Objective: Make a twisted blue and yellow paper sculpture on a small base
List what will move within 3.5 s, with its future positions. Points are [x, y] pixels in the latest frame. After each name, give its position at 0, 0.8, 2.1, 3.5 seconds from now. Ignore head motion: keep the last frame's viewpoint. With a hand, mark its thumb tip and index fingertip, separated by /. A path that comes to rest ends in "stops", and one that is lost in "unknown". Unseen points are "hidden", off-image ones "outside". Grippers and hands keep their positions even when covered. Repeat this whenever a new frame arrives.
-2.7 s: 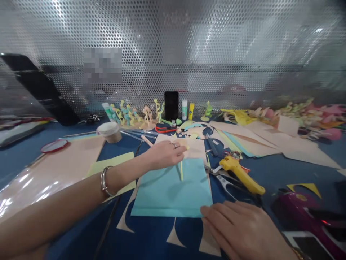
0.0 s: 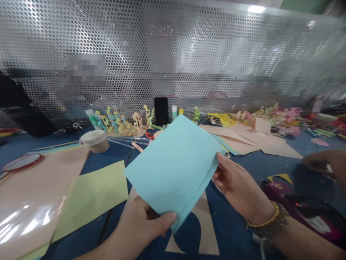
light blue paper sheet: [174, 170] [151, 166] [147, 162] [174, 181]
gray-handled metal scissors: [212, 176] [212, 176] [208, 174] [225, 152]
yellow glue gun: hidden [228, 169] [221, 161] hidden
left hand: [181, 212]/[177, 212] [171, 192]/[170, 197] [151, 182]/[144, 197] [183, 206]/[172, 237]
right hand: [217, 154]/[216, 163] [225, 156]/[220, 151] [230, 184]/[221, 178] [201, 173]/[206, 168]

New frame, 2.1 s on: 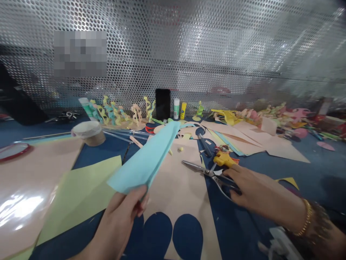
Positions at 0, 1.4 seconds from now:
light blue paper sheet: [146, 160] [177, 185]
gray-handled metal scissors: [211, 174] [237, 155]
left hand: [150, 184]/[141, 200] [185, 212]/[173, 249]
right hand: [234, 187]/[224, 180] [208, 177]/[212, 171]

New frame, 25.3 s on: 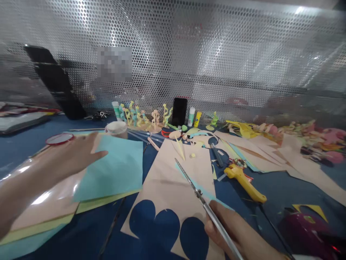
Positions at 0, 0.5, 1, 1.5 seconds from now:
gray-handled metal scissors: [205, 206] [196, 243] [191, 237] [195, 238]
narrow light blue paper strip: [208, 195] [202, 190] [209, 180] [198, 180]
right hand: [203, 222]/[209, 228] outside/[217, 244] [217, 251]/[211, 230] [192, 153]/[187, 152]

